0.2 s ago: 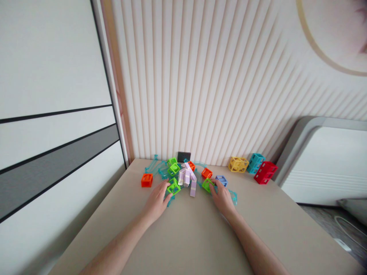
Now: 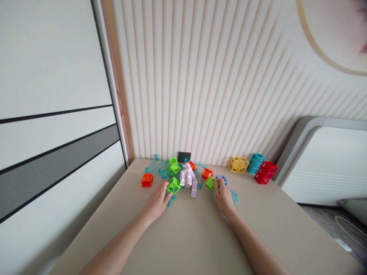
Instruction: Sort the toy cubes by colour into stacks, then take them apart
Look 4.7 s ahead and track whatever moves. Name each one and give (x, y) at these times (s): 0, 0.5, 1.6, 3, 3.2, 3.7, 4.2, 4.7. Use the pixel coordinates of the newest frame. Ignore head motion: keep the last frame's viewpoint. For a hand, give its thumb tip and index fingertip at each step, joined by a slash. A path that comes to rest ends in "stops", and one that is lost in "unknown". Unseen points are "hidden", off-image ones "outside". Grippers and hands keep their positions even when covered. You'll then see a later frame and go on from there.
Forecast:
green toy cube: (173, 186) (172, 184) (177, 185) (182, 207) (185, 213) (186, 213) (185, 215) (184, 210)
green toy cube: (210, 184) (212, 184) (215, 184) hidden (201, 192) (194, 201) (192, 202) (187, 194)
left hand: (170, 192)/(170, 185) (172, 191)/(170, 186) (173, 193)/(174, 187) (183, 205)/(183, 200) (185, 204)/(184, 200) (186, 204)/(186, 198) (187, 211)/(189, 193) (184, 200)/(187, 191)

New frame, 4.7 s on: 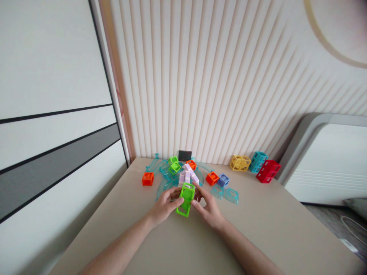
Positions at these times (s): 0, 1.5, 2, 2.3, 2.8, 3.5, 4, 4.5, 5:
green toy cube: (184, 209) (188, 208) (188, 209) (189, 202) (185, 204) (185, 205) (185, 207) (182, 203) (169, 191)
green toy cube: (188, 192) (185, 192) (186, 192) (187, 187) (184, 188) (187, 191) (188, 192) (183, 187) (168, 177)
left hand: (185, 199)/(188, 189) (183, 199)/(182, 195) (183, 199)/(183, 194) (182, 197)/(182, 187) (183, 198)/(185, 185) (184, 200)/(185, 187) (185, 201)/(186, 187) (180, 195)/(181, 186) (165, 182)/(166, 177)
right hand: (192, 200)/(191, 182) (193, 199)/(189, 198) (194, 199)/(187, 200) (194, 194)/(189, 191) (192, 197)/(189, 187) (189, 200)/(186, 197) (189, 203)/(191, 207) (197, 191)/(190, 187) (172, 166)/(172, 161)

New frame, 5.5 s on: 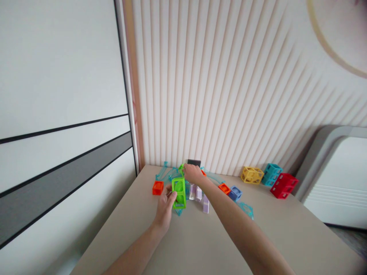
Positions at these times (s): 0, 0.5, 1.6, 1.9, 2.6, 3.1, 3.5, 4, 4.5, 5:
green toy cube: (179, 202) (184, 203) (189, 210) (189, 209) (189, 210) (189, 207) (188, 207) (180, 200) stops
green toy cube: (178, 186) (183, 188) (190, 193) (190, 193) (190, 193) (191, 191) (191, 191) (181, 185) stops
green toy cube: (182, 170) (201, 175) (204, 211) (203, 209) (203, 210) (204, 210) (203, 210) (194, 200) stops
left hand: (176, 191)/(177, 187) (180, 193)/(180, 188) (188, 199)/(188, 193) (191, 204)/(189, 191) (196, 213)/(189, 190) (197, 216)/(186, 187) (196, 216)/(186, 187) (190, 207)/(174, 182) stops
right hand: (184, 170)/(183, 170) (199, 171)/(199, 166) (211, 207)/(203, 200) (204, 212)/(203, 196) (204, 211)/(201, 198) (207, 207)/(200, 205) (206, 208)/(200, 207) (199, 177)/(196, 174) (181, 174)/(182, 165) (187, 170)/(186, 163)

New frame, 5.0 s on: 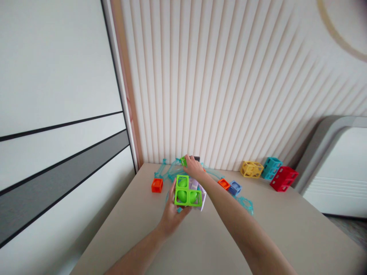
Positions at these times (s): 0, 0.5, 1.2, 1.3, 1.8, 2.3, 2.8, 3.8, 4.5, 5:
green toy cube: (181, 197) (183, 198) (183, 198) (183, 197) (184, 199) (187, 204) (192, 209) (190, 207) stops
green toy cube: (182, 183) (184, 183) (185, 184) (185, 183) (186, 185) (191, 188) (196, 193) (194, 191) stops
green toy cube: (195, 198) (196, 200) (197, 200) (197, 199) (198, 201) (202, 208) (205, 216) (204, 212) stops
green toy cube: (184, 161) (190, 160) (193, 161) (194, 158) (210, 185) (213, 192) (211, 199) (212, 194) (208, 197) (207, 196)
left hand: (190, 204)/(175, 179) (191, 205)/(178, 180) (192, 205)/(179, 180) (192, 205)/(178, 180) (194, 208)/(182, 182) (197, 214)/(190, 189) (199, 221)/(192, 192) (198, 218)/(190, 189) (197, 217)/(188, 187) (196, 217)/(188, 191)
right hand: (186, 167)/(185, 159) (195, 164)/(187, 155) (201, 163)/(187, 156) (201, 162)/(190, 150) (212, 191)/(216, 173) (215, 198)/(216, 183) (215, 204)/(210, 194) (219, 204)/(214, 195) (215, 211)/(208, 201) (214, 203)/(210, 184)

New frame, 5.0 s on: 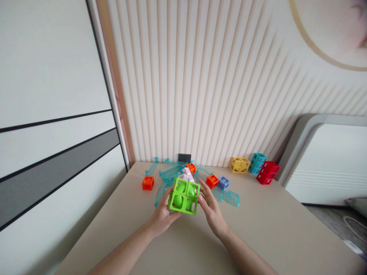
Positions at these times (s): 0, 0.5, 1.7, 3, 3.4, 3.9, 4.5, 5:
green toy cube: (177, 202) (178, 207) (176, 209) (177, 210) (177, 210) (182, 206) (179, 204) (178, 204)
green toy cube: (181, 186) (179, 191) (175, 196) (176, 195) (176, 194) (182, 190) stops
green toy cube: (193, 190) (192, 193) (190, 199) (190, 197) (190, 195) (194, 189) stops
left hand: (183, 211)/(177, 186) (183, 212)/(170, 178) (182, 207)/(177, 190) (183, 208)/(177, 190) (183, 206)/(177, 188) (180, 199)/(183, 185) (177, 193)/(184, 189) (177, 194)/(183, 190)
right hand: (200, 196)/(198, 179) (193, 202)/(194, 181) (187, 212)/(187, 192) (191, 209)/(192, 188) (191, 206)/(191, 187) (199, 193)/(194, 181) (198, 193)/(193, 182) (197, 196)/(190, 183)

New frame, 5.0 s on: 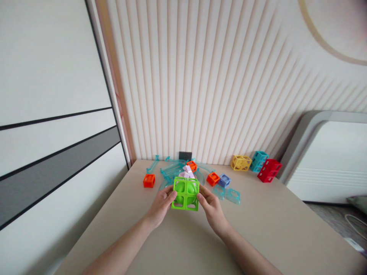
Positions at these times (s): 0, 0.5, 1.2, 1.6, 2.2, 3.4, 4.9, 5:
green toy cube: (179, 202) (181, 199) (182, 201) (184, 207) (185, 208) (185, 209) (177, 209) (177, 209)
green toy cube: (180, 186) (181, 184) (180, 185) (184, 191) (185, 193) (185, 195) (175, 193) (176, 193)
green toy cube: (192, 202) (194, 199) (193, 195) (192, 199) (193, 201) (194, 202) (189, 210) (189, 210)
green toy cube: (193, 187) (195, 184) (192, 181) (192, 183) (192, 183) (193, 184) (189, 194) (190, 194)
left hand: (178, 191)/(183, 187) (175, 189)/(181, 188) (177, 192)/(176, 189) (182, 199)/(179, 196) (182, 201)/(180, 199) (182, 204)/(179, 200) (184, 204)/(181, 187) (184, 204)/(181, 188)
right hand: (198, 194)/(191, 181) (200, 190)/(194, 180) (197, 192)/(194, 183) (190, 203)/(197, 180) (189, 205)/(201, 179) (189, 207)/(200, 180) (191, 204)/(192, 191) (191, 205)/(195, 190)

